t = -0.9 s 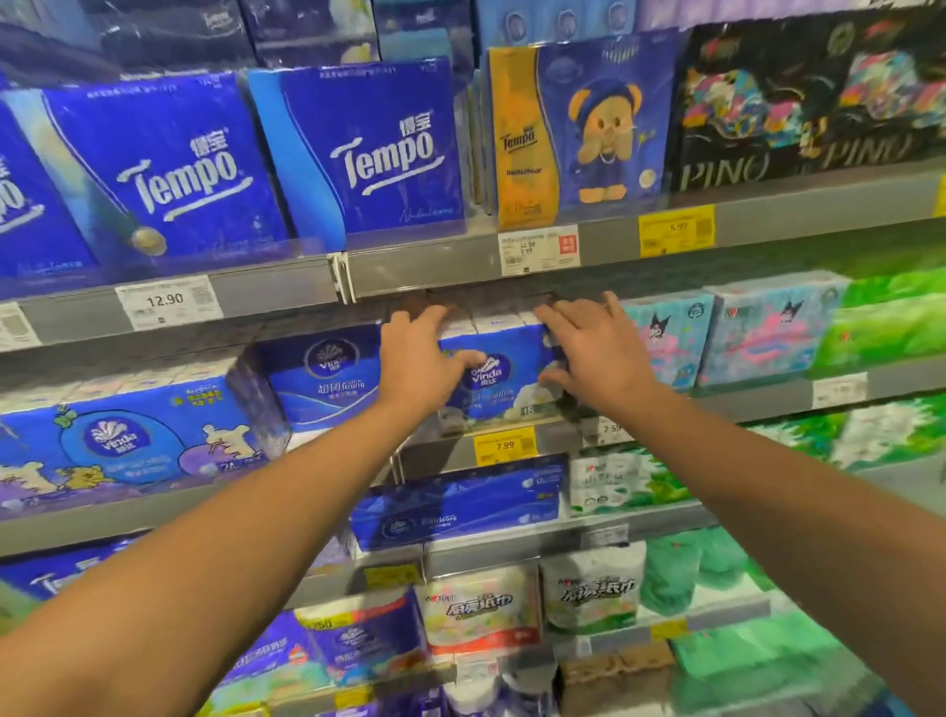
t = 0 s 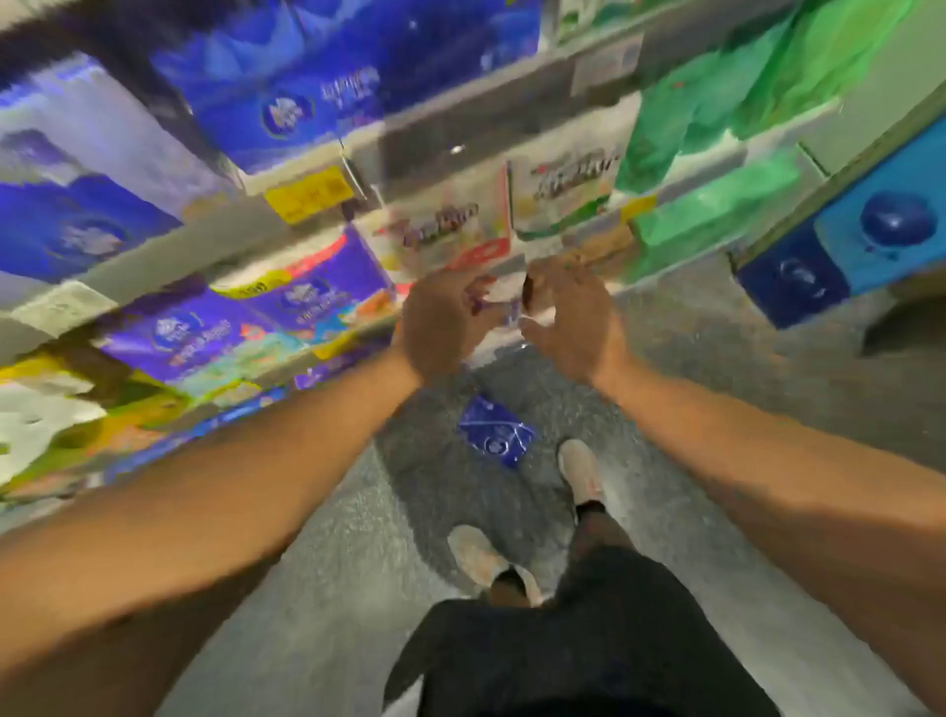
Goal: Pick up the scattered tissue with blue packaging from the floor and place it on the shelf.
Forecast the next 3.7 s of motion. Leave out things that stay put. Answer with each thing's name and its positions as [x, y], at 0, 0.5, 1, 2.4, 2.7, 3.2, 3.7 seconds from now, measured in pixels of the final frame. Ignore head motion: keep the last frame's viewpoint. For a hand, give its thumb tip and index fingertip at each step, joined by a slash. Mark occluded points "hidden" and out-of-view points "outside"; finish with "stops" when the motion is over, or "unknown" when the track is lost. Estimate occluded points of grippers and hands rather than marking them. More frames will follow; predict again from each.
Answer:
left hand: [510, 307]/[498, 282] [497, 436]/[480, 428] [495, 447]/[486, 442] unknown
right hand: [524, 319]/[535, 270] [516, 451]/[537, 432] [504, 450]/[519, 442] unknown

